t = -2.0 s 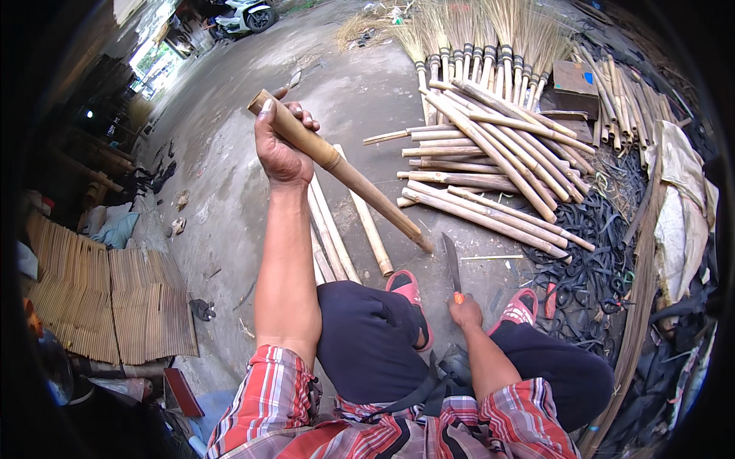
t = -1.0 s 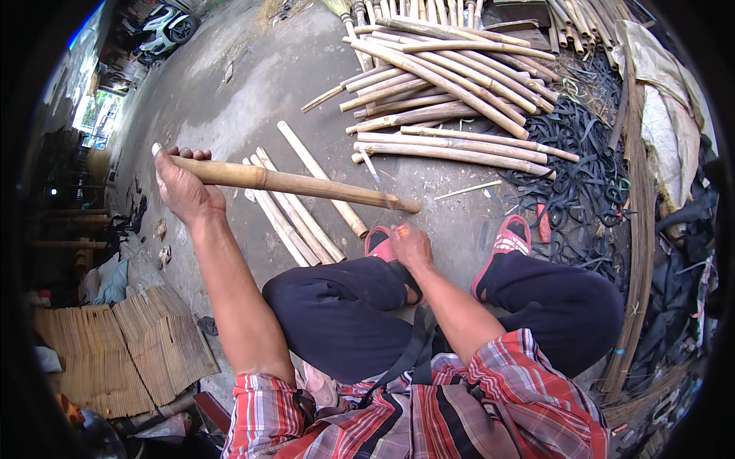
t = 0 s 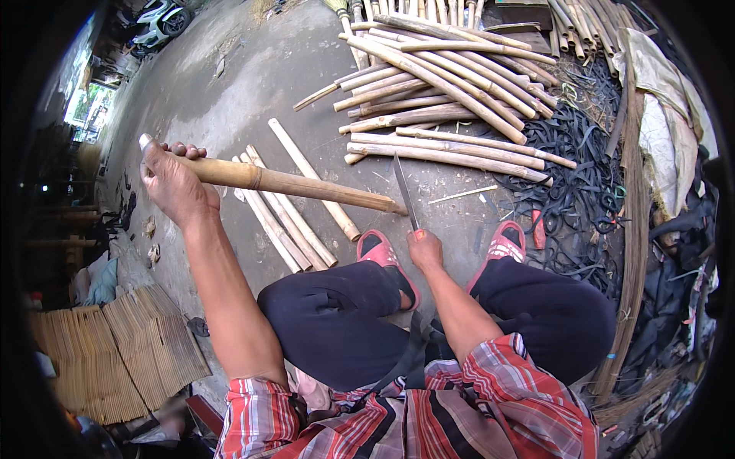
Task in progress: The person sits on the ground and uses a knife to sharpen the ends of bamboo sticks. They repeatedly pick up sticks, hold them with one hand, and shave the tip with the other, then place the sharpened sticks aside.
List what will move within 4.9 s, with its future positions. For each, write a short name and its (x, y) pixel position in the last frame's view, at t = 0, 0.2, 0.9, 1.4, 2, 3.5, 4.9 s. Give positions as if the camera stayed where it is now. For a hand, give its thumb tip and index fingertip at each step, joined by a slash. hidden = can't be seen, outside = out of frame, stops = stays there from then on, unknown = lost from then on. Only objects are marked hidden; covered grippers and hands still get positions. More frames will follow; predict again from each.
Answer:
machete with orange handle: (408, 203) (398, 184) (396, 189) (391, 184) (418, 219) (401, 204) (394, 203)
left hand: (147, 138)/(162, 150) (145, 144)/(160, 152) (162, 126)/(173, 139) (169, 122)/(177, 132) (156, 147)/(166, 155) (149, 159)/(166, 159) (151, 145)/(168, 150)
right hand: (405, 226)/(412, 236) (403, 223)/(408, 230) (397, 215)/(406, 221) (400, 213)/(408, 216) (422, 244)/(425, 250) (401, 239)/(407, 241) (400, 237)/(407, 240)

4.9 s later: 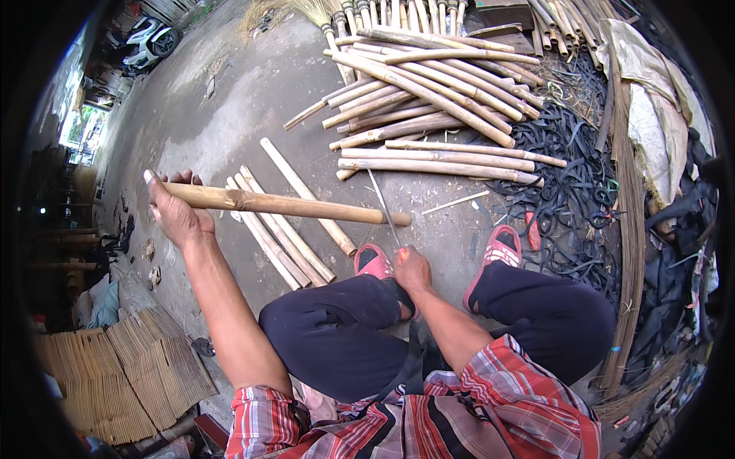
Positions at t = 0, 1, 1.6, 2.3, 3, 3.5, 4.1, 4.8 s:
yellow-brown bamboo stick: (287, 205) (287, 207) (289, 203) (288, 203) (290, 199) (288, 182) (292, 199) (291, 220)
machete with orange handle: (387, 216) (389, 215) (381, 210) (392, 212) (375, 212) (415, 228) (418, 234) (418, 234)
left hand: (147, 173)/(164, 177) (140, 187)/(168, 169) (143, 181)/(167, 172) (142, 183)/(167, 178) (149, 177)/(169, 178) (187, 158)/(198, 147) (298, 190)/(292, 199) (294, 207)/(273, 217)
right hand: (395, 249)/(402, 252) (395, 249)/(402, 251) (387, 244)/(394, 245) (395, 247)/(403, 248) (394, 251)/(399, 252) (422, 257)/(429, 256) (446, 208)/(453, 199) (539, 115)/(543, 110)

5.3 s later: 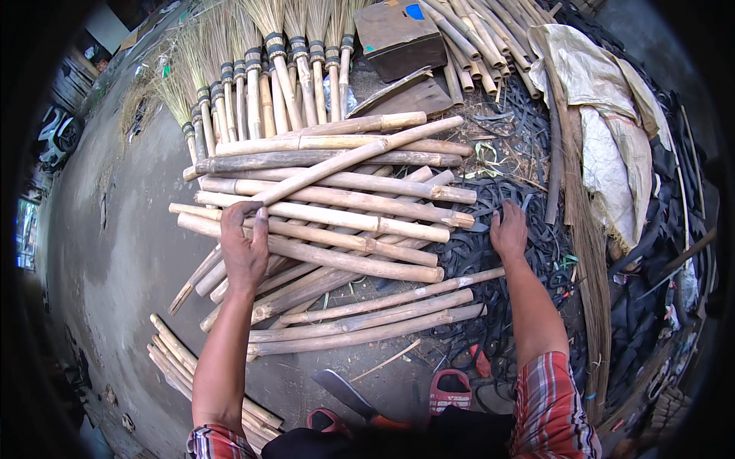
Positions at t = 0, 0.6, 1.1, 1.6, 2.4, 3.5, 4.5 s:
wooden block: (404, 98) (413, 94) (433, 80) (427, 64) (276, 419) (279, 376) (283, 439)
pale tapered bamboo stick: (367, 335) (367, 335) (367, 335) (367, 335) (367, 335) (343, 314) (195, 455)
left hand: (261, 215)/(254, 208) (379, 107)/(362, 95) (388, 66)/(394, 61) (329, 40)/(319, 18) (249, 421)/(243, 410) (252, 383)/(246, 371) unknown

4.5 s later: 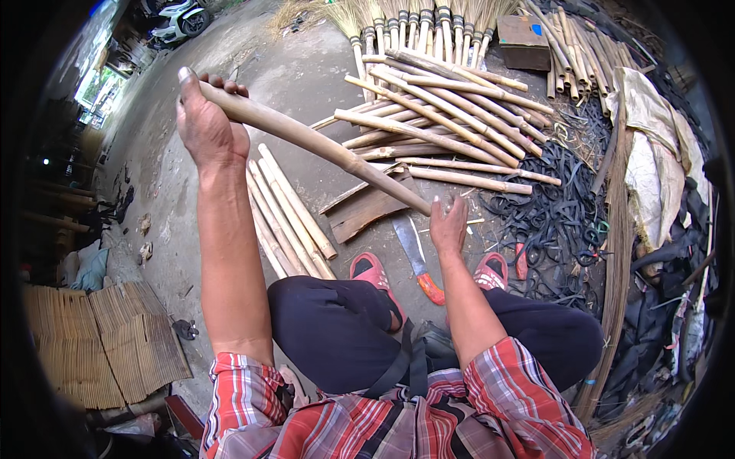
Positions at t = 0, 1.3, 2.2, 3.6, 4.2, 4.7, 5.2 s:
machete with orange handle: (416, 258) (373, 183) (317, 203) (351, 195) (417, 186) (447, 222) (411, 236)
pale tapered bamboo stick: (322, 146) (288, 174) (295, 210) (294, 224) (273, 244) (247, 226) (242, 226)
left hand: (185, 80)/(206, 83) (148, 143)/(172, 150) (129, 200)/(182, 204) (124, 249)/(192, 257) (79, 332)/(113, 332) (90, 329)/(117, 308) (98, 318)/(128, 298)
right hand: (433, 202)/(452, 196) (379, 228)/(391, 229) (354, 246)/(365, 246) (356, 247)/(365, 250) (401, 227)/(405, 238) (425, 240)/(446, 239) (409, 194)/(428, 193)

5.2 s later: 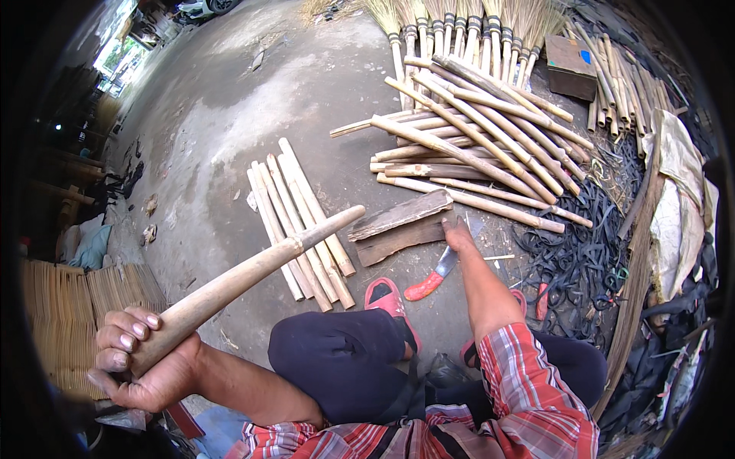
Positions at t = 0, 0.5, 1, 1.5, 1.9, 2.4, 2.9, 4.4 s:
machete with orange handle: (443, 266) (443, 266) (443, 266) (456, 256) (470, 246) (291, 248) (348, 224) (345, 233)
wooden block: (402, 227) (388, 244) (400, 205) stops
pale tapered bamboo stick: (262, 264) (250, 264) (235, 276) (295, 240) (295, 265) (272, 296) (282, 284) (311, 288)
left hand: (97, 381)/(129, 362) (94, 383)/(123, 358) (69, 385)/(94, 372) (46, 311)/(92, 297) (61, 240)/(112, 233) (76, 263)/(128, 303) (76, 275)/(120, 302) (70, 266)/(125, 308)
right hand: (440, 217)/(458, 216) (425, 243)/(445, 240) (452, 227)/(454, 237) (428, 275)/(448, 273) (443, 259)/(452, 259) (335, 282)/(349, 276) (355, 264)/(371, 267) (362, 272)/(374, 275)

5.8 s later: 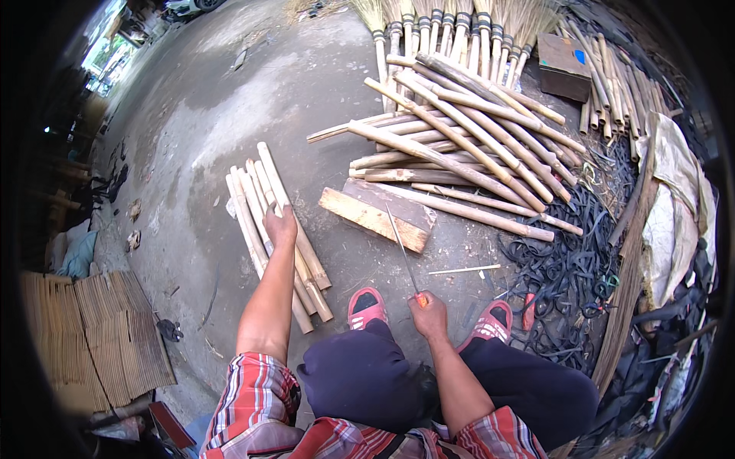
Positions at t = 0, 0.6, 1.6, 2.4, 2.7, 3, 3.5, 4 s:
machete with orange handle: (407, 262) (466, 245) (466, 261) (467, 275) (461, 277) (458, 279) (462, 266) (441, 208)
thick pale bamboo stick: (442, 161) (450, 159) (206, 299) (273, 237) (279, 229) (279, 229) hidden hidden
dark brown bamboo stick: (408, 174) (408, 174) (408, 174) (408, 174) (408, 174) (408, 174) (389, 163) (220, 318)
left hand: (286, 204)/(272, 204) (360, 117)/(368, 121) (66, 238)/(81, 231) (289, 245)/(279, 249) (292, 205)/(280, 205) (371, 172)/(356, 157) (322, 178)/(317, 191) (42, 195)/(83, 179)
right hand: (411, 299)/(417, 301) (445, 284)/(447, 290) (450, 292)/(452, 298) (450, 310)/(457, 310) (445, 311)/(450, 312) (441, 311)/(447, 314) (442, 299)/(446, 303) (424, 263)/(430, 261)

